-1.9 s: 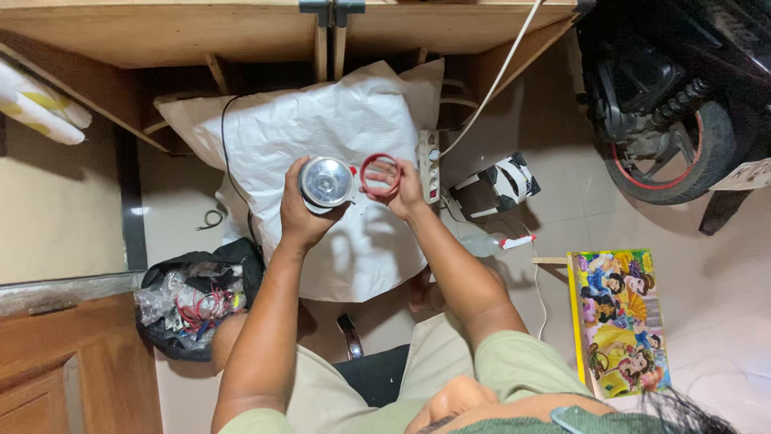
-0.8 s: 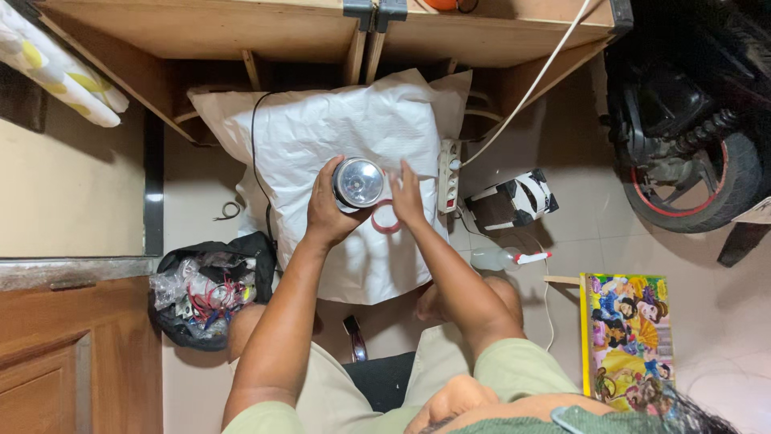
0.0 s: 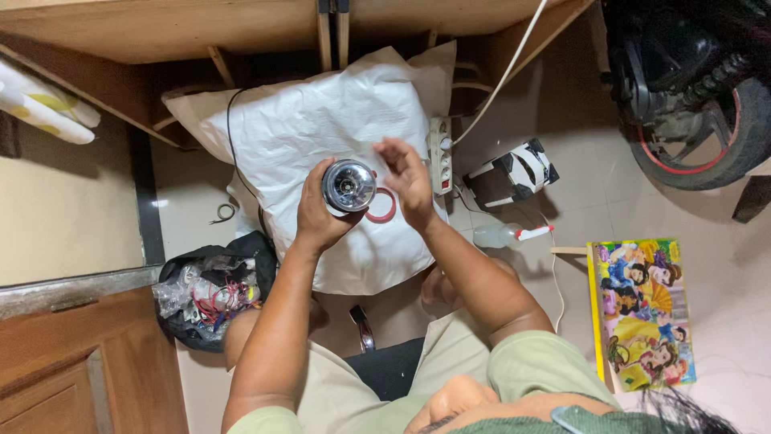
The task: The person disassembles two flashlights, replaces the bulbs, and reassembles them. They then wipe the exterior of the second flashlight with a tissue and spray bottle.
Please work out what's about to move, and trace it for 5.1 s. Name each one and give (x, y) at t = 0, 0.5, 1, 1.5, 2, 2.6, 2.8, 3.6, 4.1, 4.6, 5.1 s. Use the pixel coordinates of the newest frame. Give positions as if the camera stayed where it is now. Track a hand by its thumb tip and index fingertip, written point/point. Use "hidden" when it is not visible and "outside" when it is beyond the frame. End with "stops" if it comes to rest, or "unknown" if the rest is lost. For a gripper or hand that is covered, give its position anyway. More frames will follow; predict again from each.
black and red flashlight body: (347, 190) (342, 185) (344, 184) (358, 194) (352, 193) (361, 195) stops
clear round lens: (385, 164) (374, 211) (380, 203) hidden hidden hidden hidden hidden hidden hidden hidden
silver reflector cone: (348, 186) (342, 180) (346, 179) (360, 189) (365, 189) (383, 174) (387, 176) (393, 169) (394, 166) stops
left hand: (366, 207)/(329, 160) (368, 200)/(320, 155) (366, 199)/(321, 157) (377, 212)/(340, 163) (378, 215)/(341, 165) (377, 212)/(346, 165) (378, 212)/(347, 166) (377, 225)/(354, 169) (378, 227)/(355, 169) stops
right hand: (387, 180)/(387, 144) (374, 224)/(372, 197) (378, 184)/(385, 155) (356, 219)/(372, 159) (360, 216)/(383, 151) (405, 175)/(404, 135) (411, 175)/(404, 137) (414, 152)/(397, 153) (416, 145)/(396, 150) stops

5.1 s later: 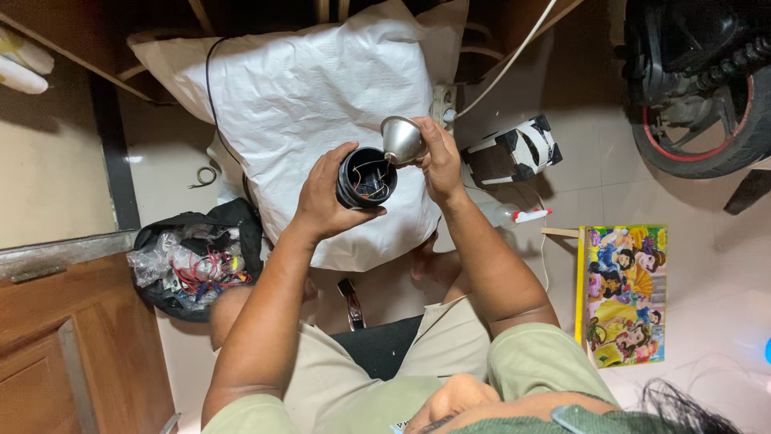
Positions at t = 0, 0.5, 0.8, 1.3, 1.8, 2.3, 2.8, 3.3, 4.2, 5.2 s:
silver reflector cone: (401, 140) (403, 138) (400, 137) (371, 166) (352, 172) (339, 168) (341, 171) (340, 166) (339, 168) (329, 165)
left hand: (383, 215)/(354, 143) (386, 218)/(354, 142) (385, 215)/(354, 141) (381, 203)/(347, 141) (371, 204)/(341, 138) (366, 206)/(332, 134) (364, 210)/(333, 137) (365, 206)/(333, 134) (354, 200)/(331, 136) (322, 197)/(335, 135)
right hand: (431, 120)/(402, 127) (432, 117)/(399, 129) (429, 122)/(403, 122) (369, 195)/(383, 137) (399, 137)/(379, 150) (398, 156)/(381, 170) (401, 155)/(385, 173) (401, 154)/(385, 173) (407, 154)/(391, 175) (406, 164)/(393, 178)

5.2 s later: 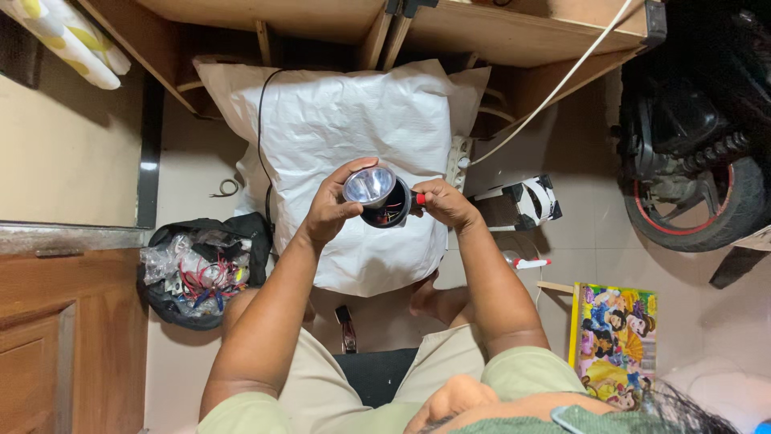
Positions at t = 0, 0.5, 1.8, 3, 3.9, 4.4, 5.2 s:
black and red flashlight body: (389, 205) (392, 202) (392, 200) (409, 210) (387, 194) (386, 196) (344, 182)
silver reflector cone: (369, 186) (376, 189) (379, 180) (389, 210) (372, 167) (369, 172) (316, 154)
left hand: (361, 210)/(375, 162) (380, 216)/(376, 161) (384, 207)/(369, 154) (364, 220)/(380, 165) (367, 186)/(357, 149) (366, 187)/(358, 149) (315, 164)/(301, 143)
right hand: (429, 196)/(414, 210) (424, 188)/(403, 201) (420, 182)/(401, 194) (442, 201)/(418, 206) (414, 184)/(395, 189) (412, 187)/(391, 193) (403, 196)/(410, 178)

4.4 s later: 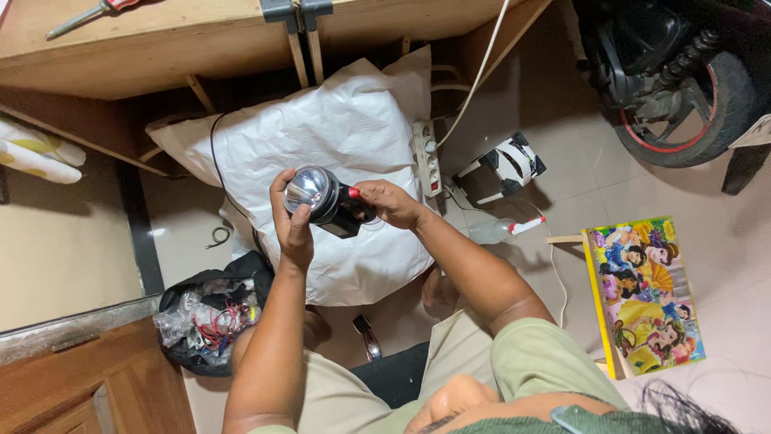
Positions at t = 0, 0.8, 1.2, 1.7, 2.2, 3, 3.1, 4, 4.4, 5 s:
black and red flashlight body: (336, 207) (289, 205) (295, 203) (296, 204) (305, 216) (324, 216) (324, 216) (301, 205) (307, 198) (323, 197)
red bezel ring: hidden (367, 205) (367, 205) (367, 205) (367, 205) (367, 205) (367, 205) (367, 205) (366, 203) (383, 153)
clear round lens: hidden (371, 206) (371, 204) (367, 205) (370, 154) (326, 208) (326, 208) (295, 198) (276, 183) (315, 187)
silver reflector cone: (306, 190) (253, 187) (272, 185) (293, 195) (309, 207) (325, 210) (324, 210) (298, 198) (278, 183) (316, 187)
left hand: (303, 207)/(292, 170) (249, 198)/(238, 179) (277, 195)/(252, 173) (314, 210)/(269, 181) (330, 222)/(282, 188) (347, 231)/(298, 187) (348, 234)/(299, 188) (320, 221)/(271, 178) (280, 201)/(263, 168) (331, 203)/(293, 170)
right hand: (363, 190)/(347, 200) (372, 196)/(375, 176) (374, 214)/(391, 193) (371, 209)/(385, 193) (382, 145)/(387, 132) (336, 193)/(336, 179) (335, 194)/(336, 180) (369, 159)/(376, 149) (355, 220)/(366, 188) (379, 186)/(392, 128)

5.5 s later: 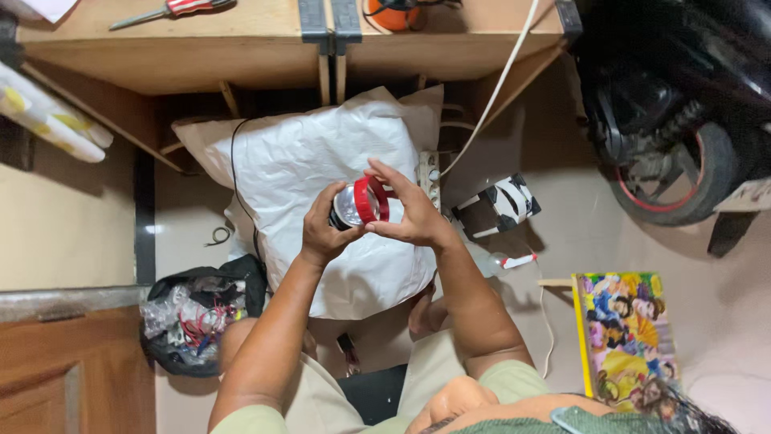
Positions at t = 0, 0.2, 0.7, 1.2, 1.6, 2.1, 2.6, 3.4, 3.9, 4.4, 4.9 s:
black and red flashlight body: (346, 210) (346, 213) (345, 220) (353, 221) (357, 225) (356, 229) (354, 228) (354, 240) (354, 232) (353, 229) (351, 237)
red bezel ring: (371, 201) (335, 216) (290, 238) (297, 237) (303, 240) (288, 248) (291, 250) (323, 241) (315, 241) (319, 240) (302, 246)
clear round lens: (351, 205) (355, 209) (361, 215) stops
silver reflector cone: (351, 206) (355, 210) (360, 217) (362, 219) (365, 224) (370, 223) (369, 220) hidden hidden hidden (365, 220)
left hand: (371, 224)/(340, 182) (373, 236)/(344, 186) (377, 250)/(342, 191) (380, 254)/(340, 184) (378, 257)/(344, 182) (376, 256)/(346, 177) (375, 250)/(347, 177) (376, 259)/(340, 172) (374, 255)/(338, 172) stops
right hand: (369, 228)/(373, 159) (364, 233)/(359, 179) (350, 250)/(343, 191) (346, 252)/(345, 191) (360, 253)/(341, 202) (364, 254)/(345, 204) (363, 252)/(350, 195) (359, 230)/(376, 207) (355, 223)/(372, 201) (361, 214)/(386, 205) (356, 247)/(353, 196)

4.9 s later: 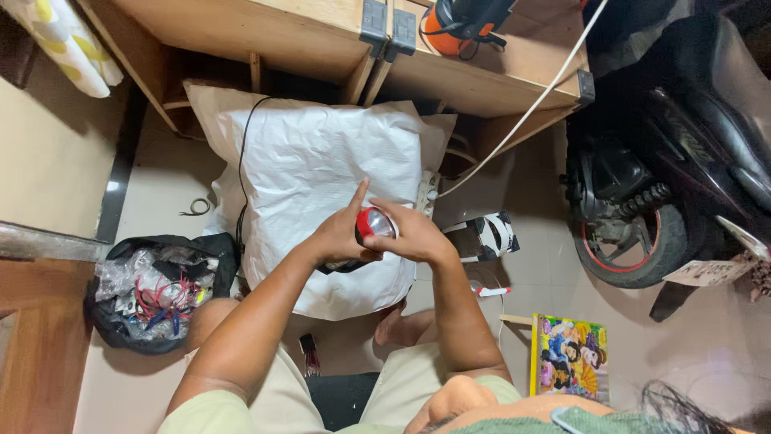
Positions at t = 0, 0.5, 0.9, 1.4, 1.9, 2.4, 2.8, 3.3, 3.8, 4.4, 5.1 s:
black and red flashlight body: (361, 239) (365, 231) (343, 211) (361, 217) (360, 215) (370, 222) (374, 223) (379, 221) (390, 208) (381, 199) (335, 171)
red bezel ring: (376, 225) (364, 201) (336, 170) (352, 182) (354, 181) (362, 187) (366, 191) (373, 187) (394, 174) (380, 177) (309, 145)
clear round lens: (379, 224) (365, 197) hidden hidden hidden hidden hidden hidden hidden (379, 171) hidden
silver reflector cone: (378, 225) (365, 198) hidden hidden hidden hidden hidden hidden hidden hidden hidden
white tissue: hidden hidden outside outside outside outside outside outside (337, 61) (353, 225) (329, 192)
left hand: (377, 260)/(362, 176) (375, 224)/(345, 167) (306, 173)/(351, 180) (336, 187)/(355, 182) (335, 185)/(352, 174) (254, 130)/(251, 126) outside outside (289, 116)/(272, 113) (352, 207)/(356, 212) (316, 176)/(320, 177)
right hand: (368, 249)/(371, 200) (396, 206)/(387, 179) (396, 198)/(369, 207) (389, 197)/(371, 213) (391, 194)/(371, 212) (397, 196)/(377, 217) (399, 197)/(379, 218) (402, 196)/(383, 216) (416, 191)/(396, 203) (374, 226)/(375, 210) (382, 220)/(382, 216)

